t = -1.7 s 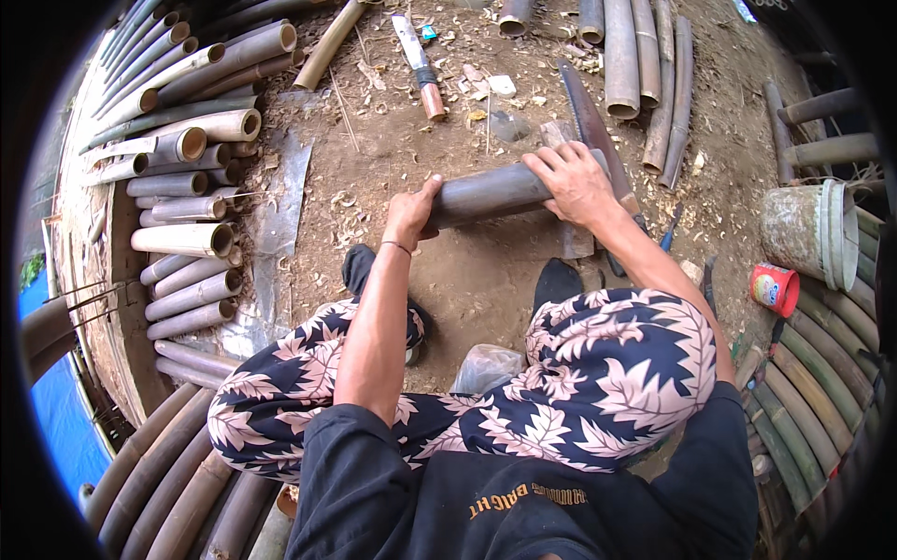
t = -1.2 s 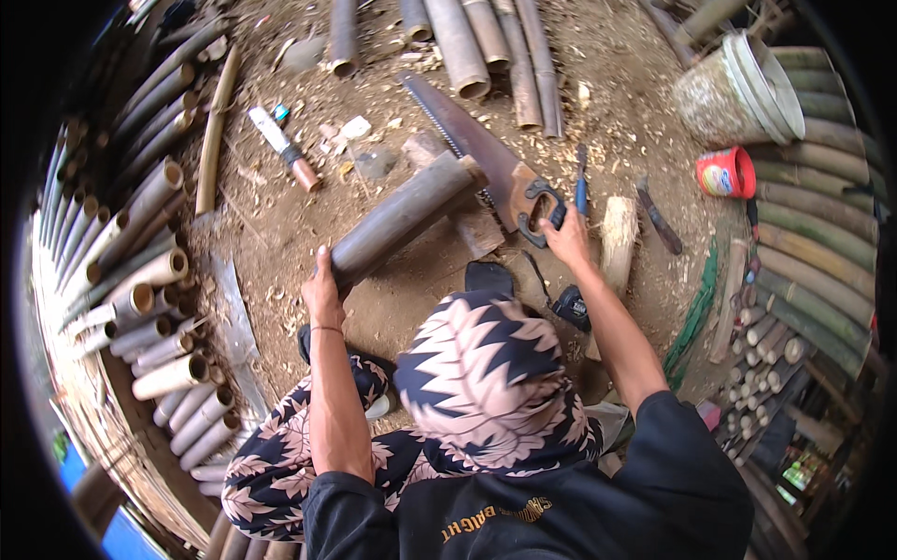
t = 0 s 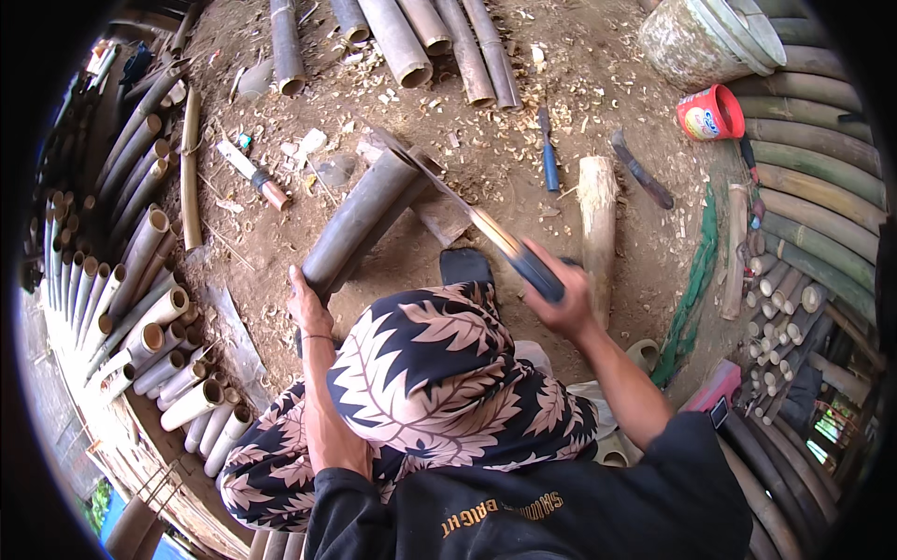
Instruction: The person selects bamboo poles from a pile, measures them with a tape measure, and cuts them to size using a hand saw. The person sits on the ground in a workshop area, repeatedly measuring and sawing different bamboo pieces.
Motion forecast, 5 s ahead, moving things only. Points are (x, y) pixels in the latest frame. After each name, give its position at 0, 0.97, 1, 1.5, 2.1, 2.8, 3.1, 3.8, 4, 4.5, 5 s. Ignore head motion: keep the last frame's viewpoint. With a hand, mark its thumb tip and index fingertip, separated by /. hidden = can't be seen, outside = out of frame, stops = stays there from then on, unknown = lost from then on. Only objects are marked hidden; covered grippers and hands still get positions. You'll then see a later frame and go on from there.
hand saw: (469, 213) (519, 225) (515, 222) (501, 258) (516, 265) (458, 182) (504, 249) (460, 194) (517, 262) (509, 255) (504, 245)
short dark bamboo tube: (356, 218) (296, 285) stops
short dark bamboo tube: (388, 217) (384, 203) (384, 202) (384, 205) (389, 204) (401, 195) (394, 199) stops
left hand: (291, 264)/(310, 273) (437, 180)/(408, 152) (437, 177)/(409, 153) (425, 159)/(407, 166) (424, 162)/(405, 168) (440, 190)/(414, 165) (433, 189)/(408, 167) stops
right hand: (537, 289)/(534, 240) (585, 340)/(592, 288) (582, 337)/(589, 285) (568, 362)/(570, 312) (574, 368)/(577, 326) (507, 265)/(509, 218) (562, 345)/(565, 300) (521, 285)/(519, 234) (582, 366)/(582, 318) (572, 353)/(574, 305) (565, 340)/(565, 290)

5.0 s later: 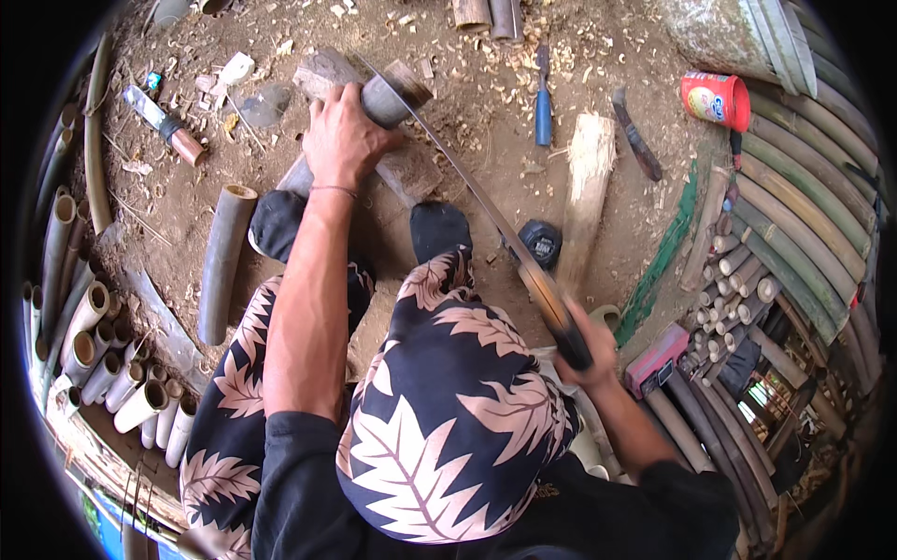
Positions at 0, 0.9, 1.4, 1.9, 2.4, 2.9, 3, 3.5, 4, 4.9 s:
hand saw: (502, 227) (504, 245) (489, 211) (456, 157) (421, 101) (417, 97) (445, 141) (467, 170) (465, 117) (584, 88)
short dark bamboo tube: (342, 137) (345, 145) (351, 140) (356, 136) (358, 132) (352, 132) (348, 132) (347, 136) (339, 138) (325, 243)
left hand: (394, 130)/(363, 97) (406, 140)/(377, 99) (411, 140)/(371, 98) (412, 141)/(364, 99) (412, 137)/(360, 94) (412, 136)/(362, 93) (409, 137)/(358, 95) (404, 134)/(353, 91) (397, 135)/(366, 85) (391, 310)/(392, 188)
right hand: (555, 336)/(565, 287) (552, 351)/(564, 300) (538, 323)/(550, 272) (506, 272)/(520, 215) (481, 232)/(487, 175) (466, 209)/(477, 148) (501, 257)/(510, 201) (521, 281)/(529, 228) (505, 209)/(516, 158) (536, 152)/(545, 115)

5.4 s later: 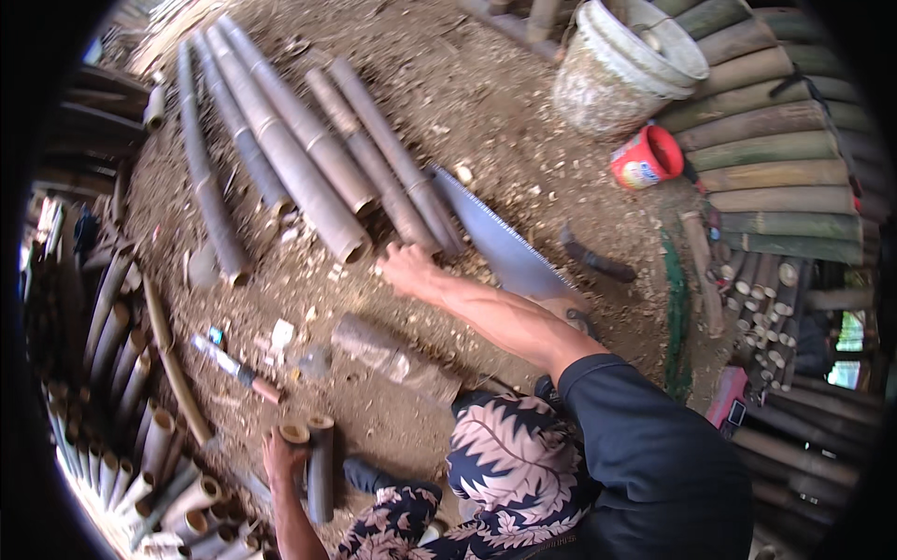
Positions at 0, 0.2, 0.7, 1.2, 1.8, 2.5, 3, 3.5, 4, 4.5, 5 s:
short dark bamboo tube: (321, 469) (321, 469) (321, 469) (311, 452) (311, 463) (263, 351) (241, 377) (241, 377) hidden hidden hidden
short dark bamboo tube: (292, 455) (297, 454) (274, 484) (264, 508) (254, 505) (217, 403) (199, 462) (199, 462) (199, 462) hidden hidden
small round bamboo offcut: (388, 263) (509, 140) hidden hidden hidden hidden hidden hidden hidden hidden hidden
left hand: (310, 447)/(277, 418) (303, 442)/(276, 421) (316, 519)/(277, 498) (328, 465)/(289, 451) (284, 496)/(294, 487) (288, 391)/(305, 368) (287, 514)/(296, 507) (258, 538)/outside (262, 532)/(275, 558) (160, 511)/(151, 518) (109, 312)/(114, 351)
right hand: (403, 275)/(395, 248) (493, 160)/(502, 135) (560, 212)/(552, 145) (494, 345)/(472, 295) (301, 418)/(305, 384) (233, 284)/(226, 259) (364, 398)/(366, 390) (241, 536)/(250, 498) (181, 507)/(163, 447) (171, 251)/(176, 225) (170, 179)/(168, 166)

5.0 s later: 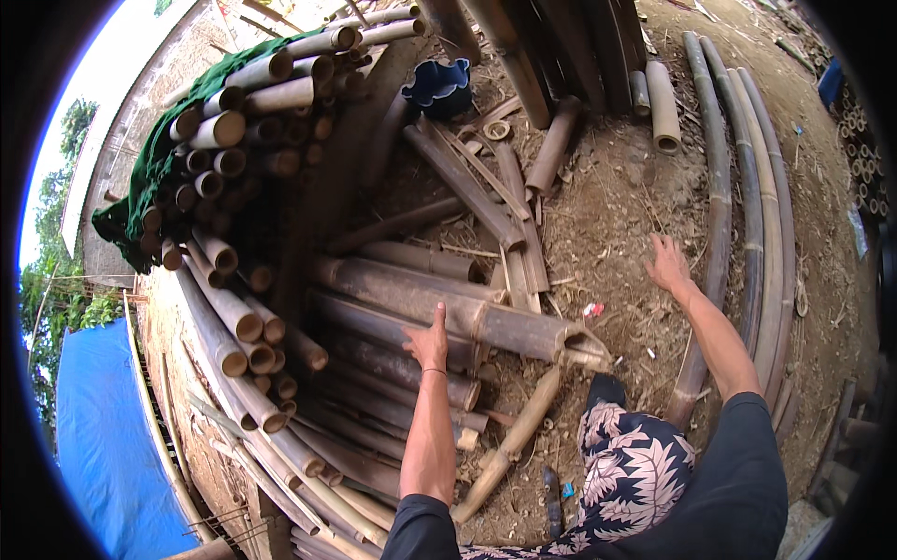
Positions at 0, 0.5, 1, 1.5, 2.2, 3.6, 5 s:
long tan bamboo pole: hidden (335, 39) (335, 39) (335, 39) (335, 39) (408, 80) (583, 161)
thick pale bamboo pole: hidden (340, 43) (340, 43) (340, 43) (266, 41) (291, 64) hidden
left hand: (445, 305)/(401, 328) (424, 300)/(383, 332) (452, 238)/(409, 240) (468, 156)/(429, 170) (306, 48)/(289, 16) (293, 77)/(295, 49) (596, 180)/(581, 184)
right hand: (651, 264)/(656, 236) (639, 234)/(648, 195) (638, 245)/(648, 204) (409, 34)/(412, 45) (290, 18)/(295, 29) (463, 66)/(464, 87) (745, 322)/(742, 285)

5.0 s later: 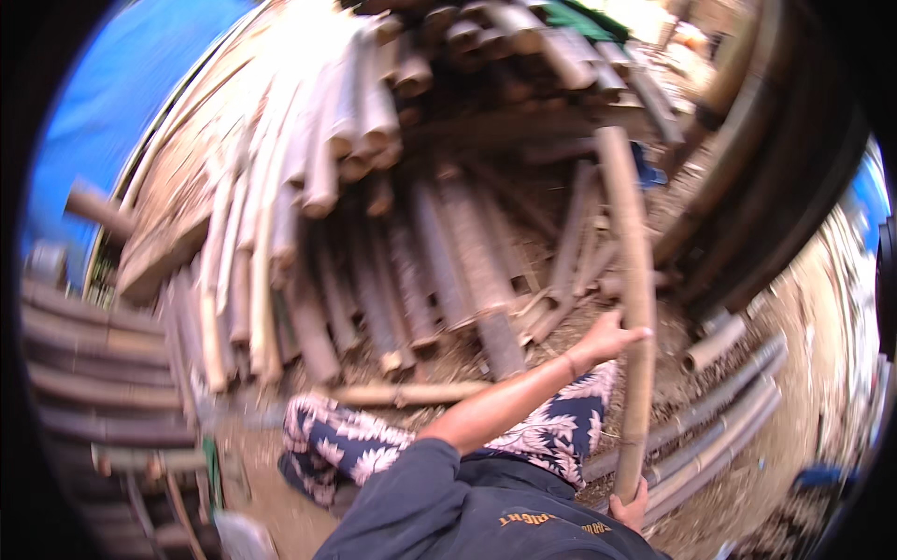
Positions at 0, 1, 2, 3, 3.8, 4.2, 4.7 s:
long tan bamboo pole: (638, 308) (610, 474) outside outside outside outside outside
left hand: (639, 327)/(627, 318) (236, 346)/(214, 344) (258, 332)/(242, 326) (276, 387)/(276, 374) (259, 393)/(261, 390) (252, 399)/(260, 396) (257, 408)/(261, 400)
right hand: (608, 493)/(629, 474) (514, 542)/(526, 544) outside outside outside outside outside

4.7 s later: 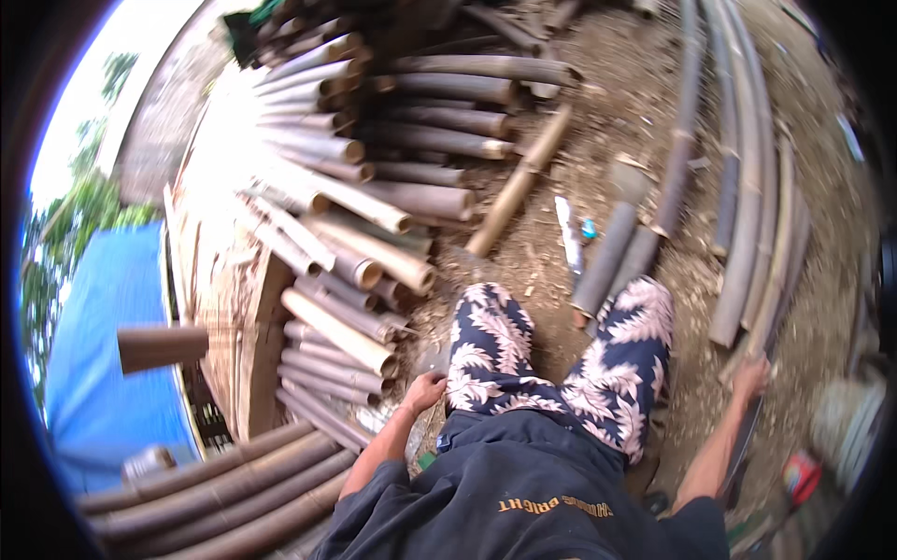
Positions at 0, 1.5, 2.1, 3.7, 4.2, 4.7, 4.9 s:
long tan bamboo pole: (778, 259) (607, 147) hidden hidden hidden hidden hidden
long grey-green bamboo pole: hidden (293, 120) (293, 120) (268, 168) (294, 196) (300, 202) (296, 203)
left hand: (450, 380)/(447, 378) (353, 335)/(340, 358) (356, 341)/(341, 365) (349, 349)/(336, 371) (317, 220)/(344, 218) (327, 222)/(349, 221) (325, 235)/(343, 235)
right hand: (750, 337)/(763, 331) (411, 191)/(421, 165) (332, 124)/(359, 114) (300, 220)/(311, 178) (354, 296)/(366, 241) (342, 239)/(351, 205) (354, 116)/(360, 88)

